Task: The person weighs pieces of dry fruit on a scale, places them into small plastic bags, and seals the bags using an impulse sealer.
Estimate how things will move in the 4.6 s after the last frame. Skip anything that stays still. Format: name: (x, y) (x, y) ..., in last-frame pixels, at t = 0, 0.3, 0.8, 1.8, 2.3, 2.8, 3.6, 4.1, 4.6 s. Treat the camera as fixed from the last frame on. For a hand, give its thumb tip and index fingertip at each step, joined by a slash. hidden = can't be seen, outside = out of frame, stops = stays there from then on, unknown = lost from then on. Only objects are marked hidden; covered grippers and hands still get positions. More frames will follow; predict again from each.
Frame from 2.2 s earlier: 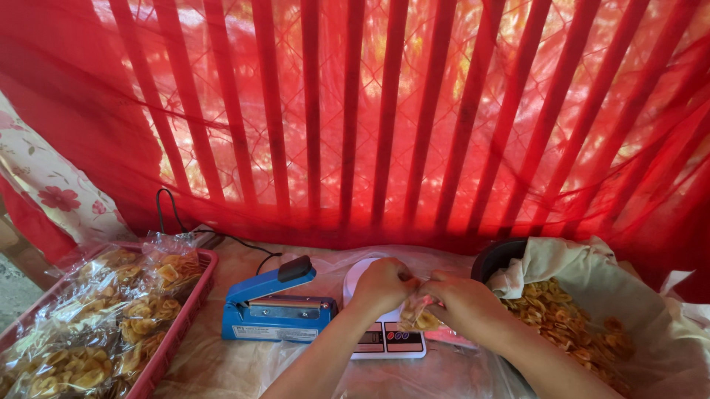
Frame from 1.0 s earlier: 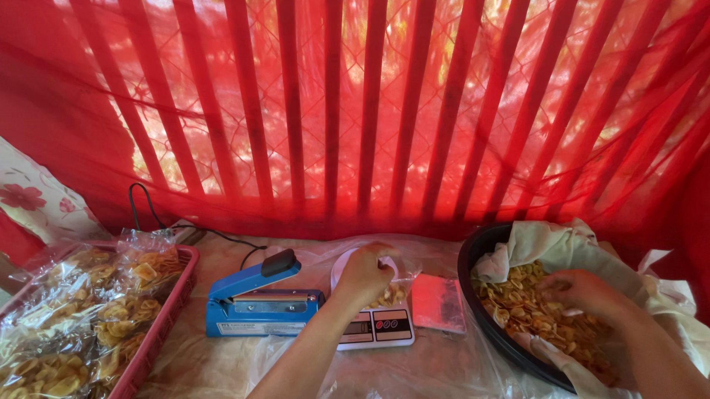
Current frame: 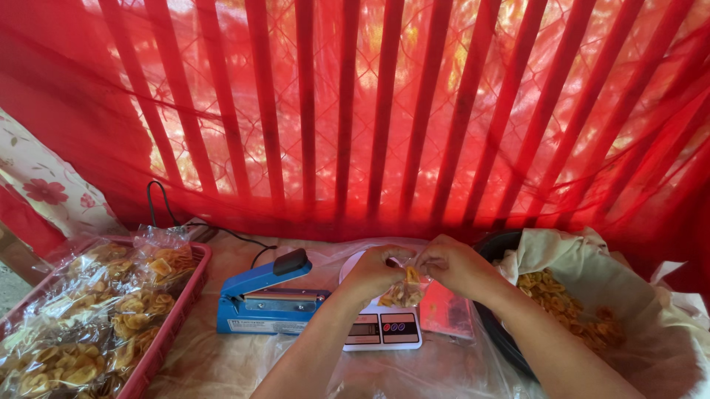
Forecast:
small clear plastic bag of dried fruit chips: (402, 289) (401, 285) (391, 285) (384, 276) (381, 272) (381, 275) (381, 273) (379, 272) (375, 280)
left hand: (407, 275)/(414, 259) (398, 270)/(409, 253) (388, 269)/(393, 248) (371, 277)/(384, 262) (369, 276)/(383, 258) (370, 279)/(384, 261) (372, 268)/(378, 248) (370, 274)/(381, 253) (359, 284)/(372, 269)
right hand: (423, 269)/(418, 265) (432, 258)/(425, 251) (443, 312)/(448, 306) (537, 330)/(535, 312) (549, 324)/(542, 308) (535, 298)/(530, 292) (384, 258)/(386, 249) (401, 272)/(388, 267) (485, 273)/(484, 266)

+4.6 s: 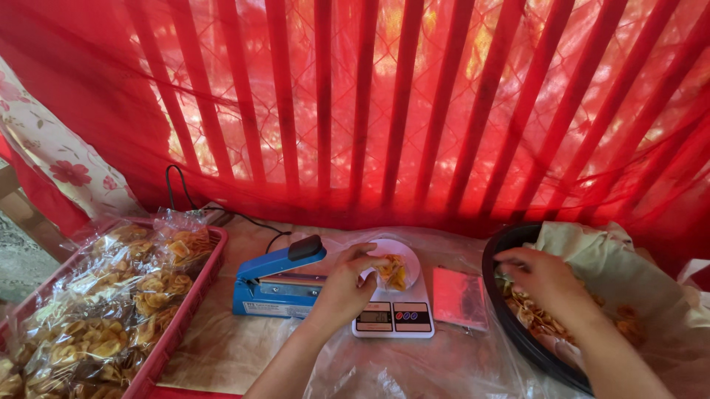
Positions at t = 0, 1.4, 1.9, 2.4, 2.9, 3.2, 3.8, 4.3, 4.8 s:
left hand: (374, 276)/(387, 260) (359, 297)/(374, 278) (351, 295)/(364, 276) (370, 307)/(389, 287) (361, 315)/(375, 293) (356, 316)/(370, 295) (348, 312)/(365, 289) stops
right hand: (504, 268)/(502, 261) (408, 293)/(410, 275) (479, 300)/(489, 294) (469, 305)/(464, 293) (410, 281)/(408, 269) (427, 290)/(421, 276) (518, 292)/(514, 274) (409, 296)/(405, 278) (398, 294)/(400, 283)

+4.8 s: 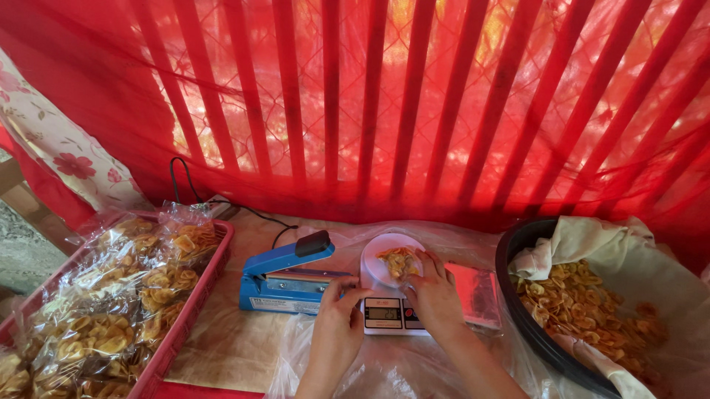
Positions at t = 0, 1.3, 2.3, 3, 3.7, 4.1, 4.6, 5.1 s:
small clear plastic bag of dried fruit chips: (399, 264) (399, 267) (432, 306) (428, 289) (426, 306) (408, 314) (386, 318) (370, 317)
left hand: (352, 314)/(368, 290) (363, 315)/(378, 292) (409, 294)/(402, 287) (416, 268)/(405, 234) (399, 288)/(401, 289) (385, 284)/(394, 286) (360, 295)/(370, 294) (342, 293)/(353, 293)
right hand: (405, 292)/(407, 280) (475, 305)/(466, 288) (455, 288)/(459, 282) (461, 275)/(463, 249) (451, 281)/(441, 277) (435, 291)/(423, 286) (410, 292)/(399, 287) (393, 290)/(381, 286)

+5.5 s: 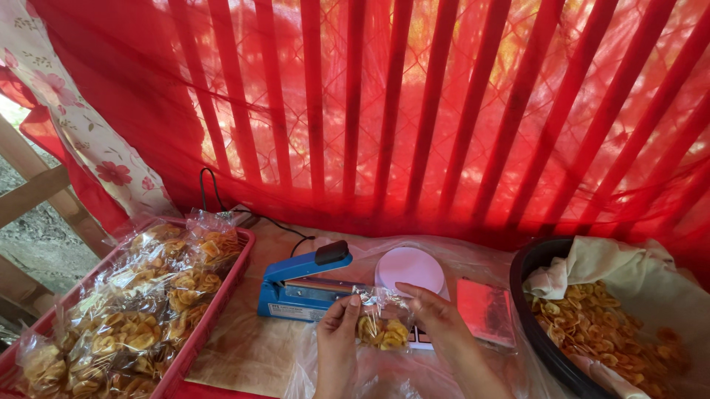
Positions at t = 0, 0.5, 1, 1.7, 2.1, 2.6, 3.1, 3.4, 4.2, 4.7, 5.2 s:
small clear plastic bag of dried fruit chips: (383, 324) (390, 319) (394, 323) (318, 294) (317, 282) (322, 284) (323, 281) (318, 263) (322, 261) stops
left hand: (353, 300)/(365, 299) (363, 299)/(369, 298) (364, 299)/(374, 299) (303, 315)/(305, 303) (312, 299)/(309, 287) (322, 298)/(309, 289) (320, 298)/(306, 289) (321, 298)/(305, 289) (304, 303)/(300, 303) (323, 288)/(329, 302) (327, 293)/(329, 307)
right hand: (413, 301)/(401, 296) (413, 309)/(405, 298) (409, 300)/(399, 298) (329, 291)/(318, 277) (336, 305)/(318, 288) (352, 308)/(341, 292) (341, 265)/(333, 241) (350, 279)/(340, 261) (353, 282)/(344, 270) (363, 275)/(346, 271) (359, 284)/(345, 271)

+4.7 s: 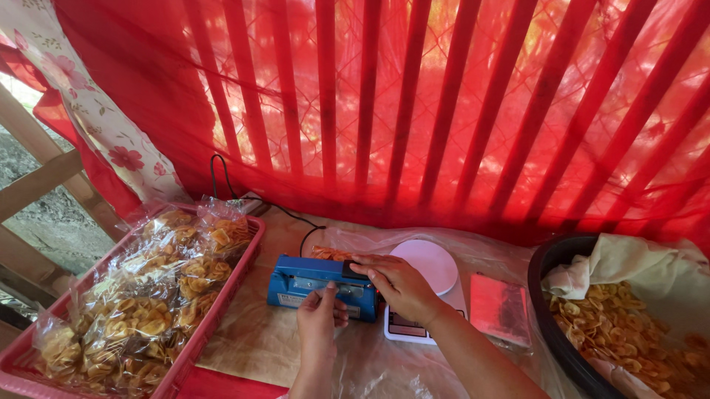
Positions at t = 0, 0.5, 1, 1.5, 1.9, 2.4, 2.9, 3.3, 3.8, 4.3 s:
small clear plastic bag of dried fruit chips: (331, 257) (331, 258) (331, 280) (331, 281) (327, 284) (329, 275) stops
right hand: (371, 272)/(354, 268) (367, 281)/(353, 267) (355, 264)/(338, 250) (349, 267)/(331, 254) (355, 276)/(339, 261) (344, 257)/(333, 235) (349, 251)/(347, 249) (337, 259)/(343, 262) (347, 257)/(346, 252) (358, 267)/(346, 252)

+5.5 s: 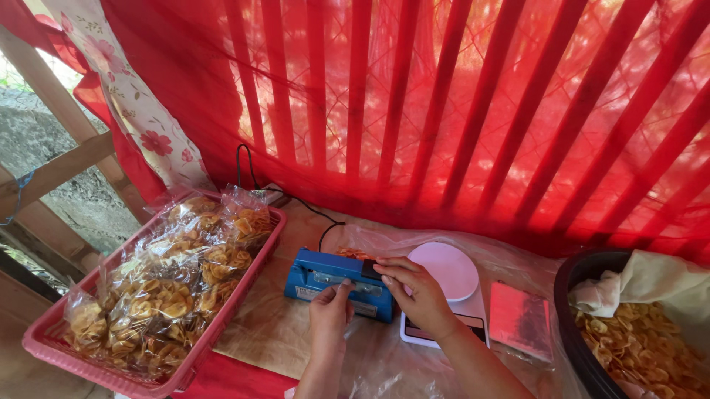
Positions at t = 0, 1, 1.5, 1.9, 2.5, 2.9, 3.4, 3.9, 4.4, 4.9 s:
small clear plastic bag of dried fruit chips: (353, 259) (350, 261) (383, 281) (445, 342) (442, 376) (260, 289) (94, 288) (75, 298) (94, 293) (94, 293)
left hand: (345, 282)/(354, 292) (349, 281)/(353, 291) (398, 285)/(398, 293) (421, 319)/(415, 294) (428, 356)/(432, 348) (231, 283)/(245, 284) (95, 278)/(75, 274) (96, 290)/(68, 286) (220, 306)/(197, 286) (496, 366)/(506, 358)
right hand: (384, 279)/(375, 267) (383, 275)/(373, 260) (400, 318)/(409, 266) (450, 344)/(435, 324) (440, 369)/(430, 353) (430, 390)/(418, 362) (443, 386)/(423, 360) (516, 386)/(503, 349) (531, 343)/(522, 326) (533, 347)/(529, 330)

